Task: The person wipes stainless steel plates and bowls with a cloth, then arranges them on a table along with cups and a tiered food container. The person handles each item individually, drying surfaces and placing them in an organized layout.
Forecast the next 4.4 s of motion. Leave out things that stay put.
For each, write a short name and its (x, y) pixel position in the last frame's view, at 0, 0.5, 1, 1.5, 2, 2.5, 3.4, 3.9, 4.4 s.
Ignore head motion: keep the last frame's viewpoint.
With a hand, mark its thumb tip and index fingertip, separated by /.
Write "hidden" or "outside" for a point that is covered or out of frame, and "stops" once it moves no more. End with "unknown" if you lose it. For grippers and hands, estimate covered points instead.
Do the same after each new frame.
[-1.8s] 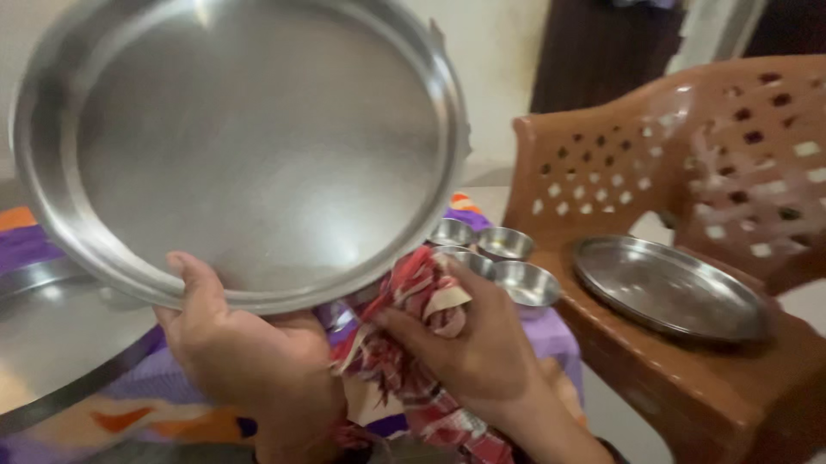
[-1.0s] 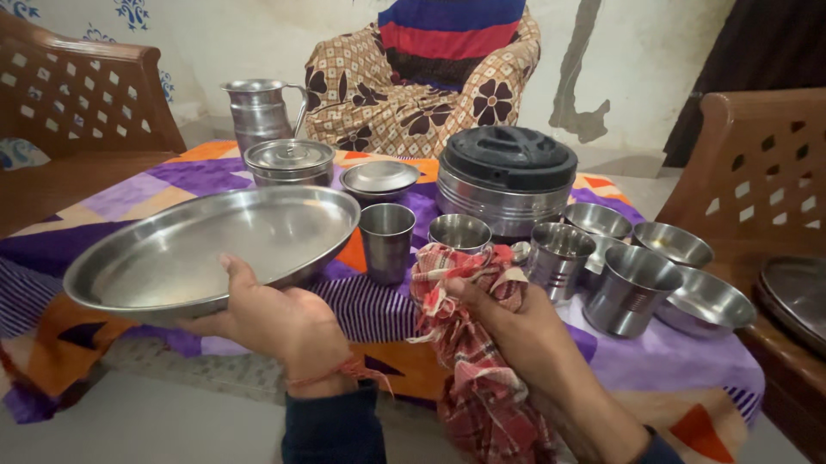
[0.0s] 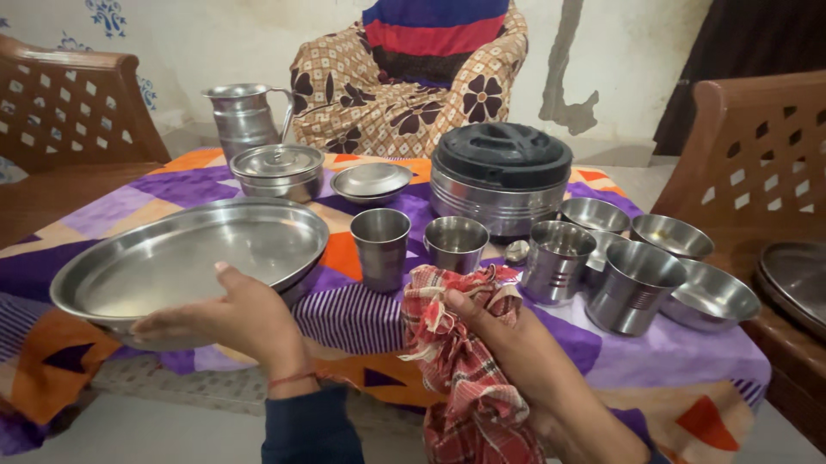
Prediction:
round steel plate: (191, 258) (194, 266) (370, 262) hidden hidden hidden hidden hidden hidden
round steel plate: (798, 284) (798, 284) (798, 284) (798, 284) (798, 284) outside outside outside outside
red checkered cloth: (462, 358) (510, 362) (739, 390) outside outside outside outside outside outside
left hand: (219, 266)/(135, 329) (240, 261)/(136, 327) (723, 251)/(689, 196) outside outside outside outside outside outside/(791, 181)
right hand: (449, 289)/(440, 300) (509, 292)/(490, 296) (790, 319)/(734, 301) outside outside outside outside outside outside

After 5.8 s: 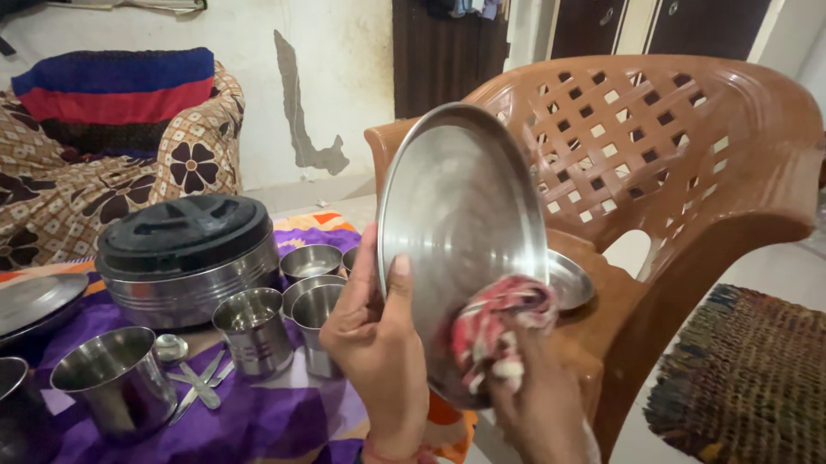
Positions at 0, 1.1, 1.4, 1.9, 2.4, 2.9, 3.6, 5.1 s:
round steel plate: (462, 251) (478, 282) (534, 393) (544, 322) (510, 300) (539, 339) (562, 336) (502, 232)
red checkered cloth: (498, 327) (515, 351) (473, 226) (627, 216) (551, 401) (654, 297) (631, 322) (541, 337)
left hand: (402, 260)/(371, 225) (414, 273)/(383, 243) (495, 317)/(393, 236) (467, 274)/(366, 196) (413, 268)/(281, 202) (448, 285)/(406, 198) (464, 286)/(325, 209) (474, 242)/(482, 239)
right hand: (501, 382)/(503, 328) (524, 387)/(520, 356) (540, 323)/(502, 257) (628, 181)/(620, 168) (568, 344)/(549, 351) (666, 265)/(666, 261) (656, 290)/(646, 287) (558, 358)/(587, 295)

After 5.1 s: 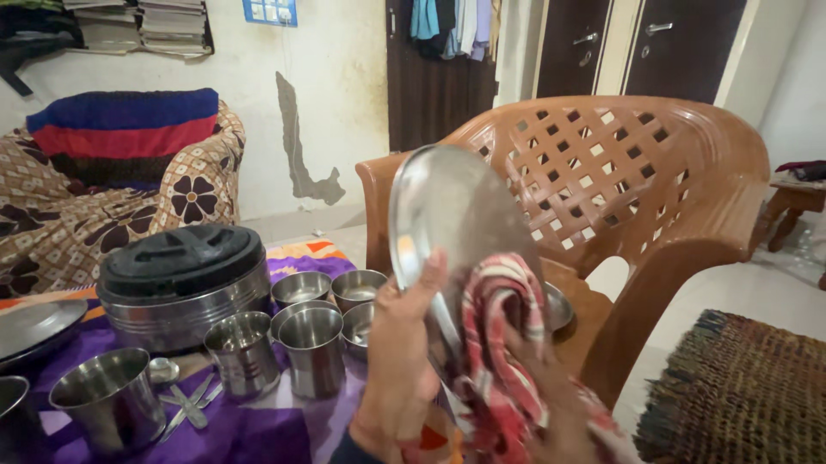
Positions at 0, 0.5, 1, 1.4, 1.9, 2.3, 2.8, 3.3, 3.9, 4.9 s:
round steel plate: (462, 251) (464, 304) (435, 261) (479, 280) (187, 194) hidden outside outside outside hidden
red checkered cloth: (506, 348) (539, 248) (472, 318) (574, 246) (387, 400) (159, 444) outside (106, 460) outside (523, 353)
left hand: (435, 261)/(444, 258) (455, 331)/(452, 310) (438, 315)/(439, 316) (486, 362)/(482, 358) (279, 307)/(288, 306) outside outside outside outside (426, 357)/(438, 326)
right hand: (521, 367)/(547, 309) (535, 243)/(537, 208) (461, 376)/(472, 325) (572, 212)/(552, 214) (393, 360)/(381, 330) (177, 408)/(167, 370) (71, 423)/(49, 412) (101, 426)/(106, 408) (133, 428)/(136, 415) (543, 312)/(544, 320)

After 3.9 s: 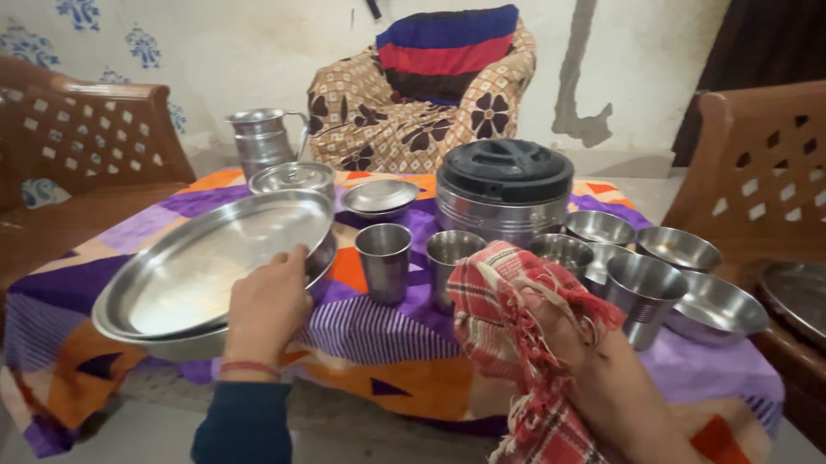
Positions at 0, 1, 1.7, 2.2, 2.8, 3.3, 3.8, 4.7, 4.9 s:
round steel plate: (798, 299) (798, 299) outside outside outside outside outside outside outside
red checkered cloth: (523, 335) outside outside outside outside outside outside outside outside
left hand: (297, 280)/(298, 264) outside outside outside outside (782, 230)/(821, 222) (762, 234)/(805, 216) outside outside
right hand: (539, 306)/(518, 294) outside outside outside outside outside outside outside outside

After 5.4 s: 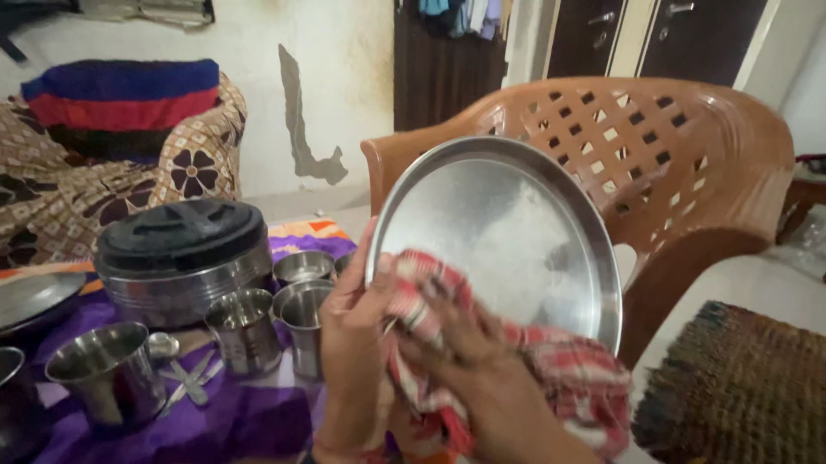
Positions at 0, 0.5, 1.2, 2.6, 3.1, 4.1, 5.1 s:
round steel plate: (496, 258) (489, 299) (420, 242) (419, 278) (444, 211) (429, 195) (428, 193)
red checkered cloth: (478, 342) (553, 264) (556, 309) (531, 299) (529, 299) (460, 274) (549, 257)
left hand: (386, 256)/(383, 224) (458, 290)/(430, 247) (369, 257)/(330, 232) (356, 271)/(332, 247) (384, 207)/(366, 199) (383, 198)/(364, 193) (388, 191)/(369, 184)
right hand: (423, 413)/(401, 338) (521, 278)/(552, 232) (552, 301)/(544, 275) (505, 334)/(524, 301) (496, 293)/(524, 263) (444, 284)/(439, 258) (524, 257)/(558, 237)

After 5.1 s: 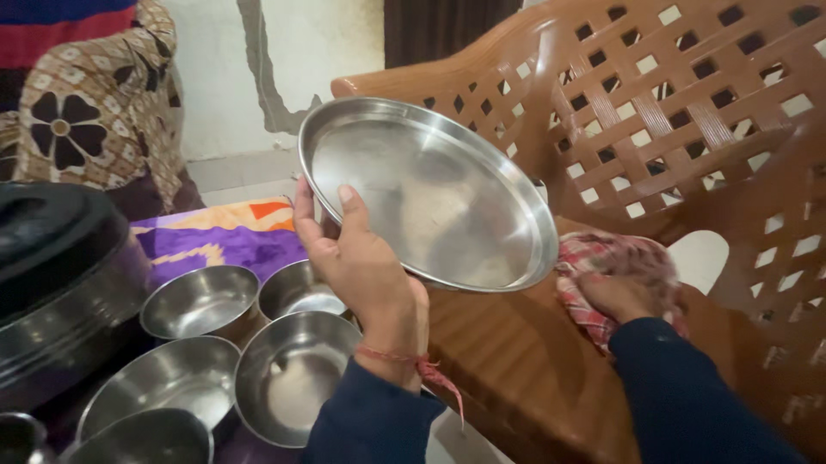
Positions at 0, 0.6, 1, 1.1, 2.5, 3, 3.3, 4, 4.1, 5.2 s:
round steel plate: (429, 193) (429, 193) (440, 199) (449, 196) (561, 370) (545, 370) (561, 368) (596, 409) stops
red checkered cloth: (613, 273) (484, 342) (646, 281) (653, 285) outside outside outside outside outside outside
left hand: (343, 191)/(308, 173) (344, 191)/(312, 172) (355, 194)/(320, 173) (363, 193)/(329, 173) (460, 332)/(422, 314) (473, 370)/(423, 351) (509, 385)/(441, 365) outside outside outside
right hand: (574, 272)/(628, 242) (465, 307)/(457, 304) (642, 317)/(653, 304) (642, 339)/(661, 326) outside outside outside outside outside outside

